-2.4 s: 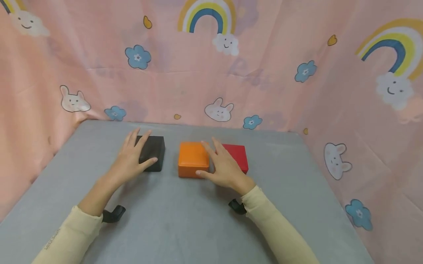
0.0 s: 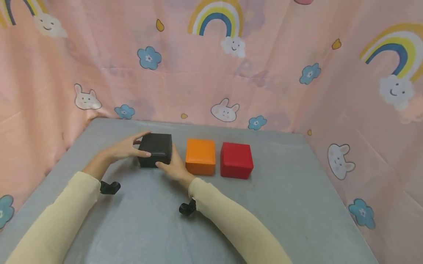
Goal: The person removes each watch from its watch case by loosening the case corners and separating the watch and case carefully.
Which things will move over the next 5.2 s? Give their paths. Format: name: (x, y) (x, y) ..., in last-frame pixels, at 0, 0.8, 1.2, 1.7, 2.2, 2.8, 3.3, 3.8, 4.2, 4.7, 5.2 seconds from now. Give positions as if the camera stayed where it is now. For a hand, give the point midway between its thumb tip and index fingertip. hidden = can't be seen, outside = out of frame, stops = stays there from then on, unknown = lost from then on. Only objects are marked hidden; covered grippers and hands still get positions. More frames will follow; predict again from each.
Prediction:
black watch box: (155, 150) (156, 150) (156, 150) (155, 149) (155, 147) (156, 143) stops
left hand: (158, 141) (158, 145) (158, 143) (158, 142) (158, 134) (156, 122) (153, 119) (152, 120) (151, 123) (149, 135) (160, 152)

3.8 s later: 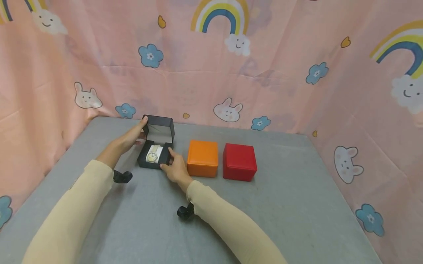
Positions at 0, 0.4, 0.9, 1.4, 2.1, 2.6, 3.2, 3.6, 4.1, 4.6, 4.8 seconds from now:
left hand: (153, 119) (152, 123) (150, 135) (161, 153) (162, 153) stops

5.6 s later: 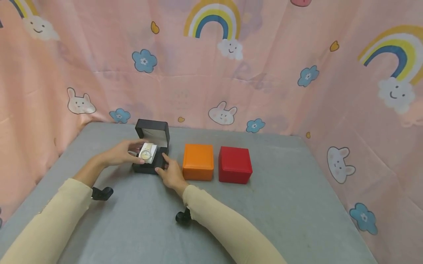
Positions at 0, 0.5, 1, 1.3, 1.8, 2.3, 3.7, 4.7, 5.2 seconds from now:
cream-strap wristwatch: (146, 155) (143, 151) (143, 150) (145, 152) (147, 156) (155, 157) (183, 166) (180, 176) (184, 175)
white watch cushion: (148, 152) (145, 149) (146, 150) (147, 150) (150, 154) (157, 156) (183, 164) (181, 170) (184, 169)
left hand: (154, 151) (151, 148) (152, 148) (152, 149) (155, 152) (162, 155) (187, 163) (185, 169) (188, 170)
right hand: (166, 159) (166, 160) (166, 158) (166, 156) (169, 149) (174, 149) (183, 165) (184, 171) (188, 171)

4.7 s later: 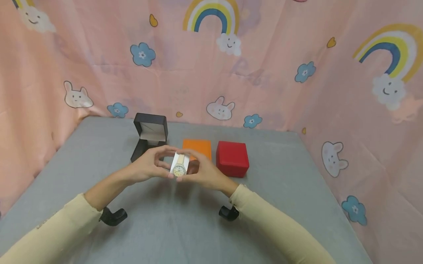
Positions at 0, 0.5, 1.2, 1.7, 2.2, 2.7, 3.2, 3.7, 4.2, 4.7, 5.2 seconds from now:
cream-strap wristwatch: (179, 170) (183, 169) (186, 160) (186, 164) (189, 163) (194, 164) (197, 165) (200, 166) (191, 164) (193, 159) (198, 155)
white watch cushion: (180, 164) (183, 163) (184, 158) (186, 159) (188, 158) (190, 157) (192, 159) (192, 160) (189, 159) (188, 153) (191, 151)
left hand: (184, 164) (187, 164) (190, 159) (190, 158) (192, 156) (195, 157) (196, 159) (197, 161) (195, 159) (193, 153) (197, 151)
right hand: (183, 165) (187, 165) (187, 160) (191, 160) (194, 158) (194, 157) (195, 160) (197, 162) (198, 161) (200, 156) (199, 151)

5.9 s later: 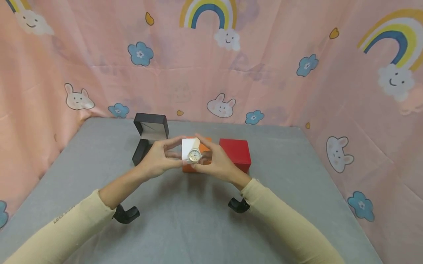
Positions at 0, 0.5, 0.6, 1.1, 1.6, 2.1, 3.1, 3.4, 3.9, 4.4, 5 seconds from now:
cream-strap wristwatch: (195, 155) (198, 156) (198, 155) (200, 155) (201, 155) (202, 154) (198, 144) (198, 144) (197, 145) (197, 147) (198, 140)
white watch cushion: (188, 149) (191, 149) (191, 148) (191, 148) (191, 149) (192, 148) (192, 140) (192, 140) (191, 139) (190, 138) (189, 132)
left hand: (194, 149) (196, 149) (197, 148) (197, 147) (198, 149) (197, 147) (196, 140) (197, 140) (196, 140) (194, 140) (194, 134)
right hand: (199, 149) (199, 151) (199, 150) (199, 148) (200, 149) (202, 148) (207, 140) (207, 141) (206, 143) (205, 143) (204, 135)

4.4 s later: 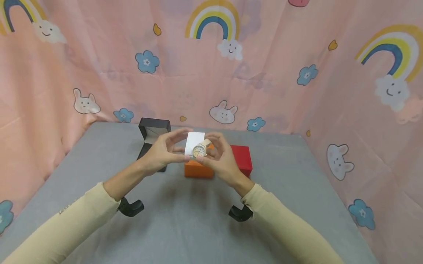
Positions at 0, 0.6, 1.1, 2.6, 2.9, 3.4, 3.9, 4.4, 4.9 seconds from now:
cream-strap wristwatch: (200, 151) (201, 144) (200, 149) (210, 158) (213, 157) (213, 158) (211, 158) (208, 158) (200, 161)
white watch cushion: (194, 142) (193, 136) (194, 139) (166, 150) (165, 151) (161, 150) (156, 150) (154, 149) (152, 148)
left hand: (198, 144) (197, 138) (199, 140) (171, 147) (170, 148) (165, 149) (161, 148) (159, 147) (156, 146)
right hand: (207, 147) (207, 139) (208, 140) (217, 147) (220, 147) (219, 147) (218, 147) (214, 147) (207, 150)

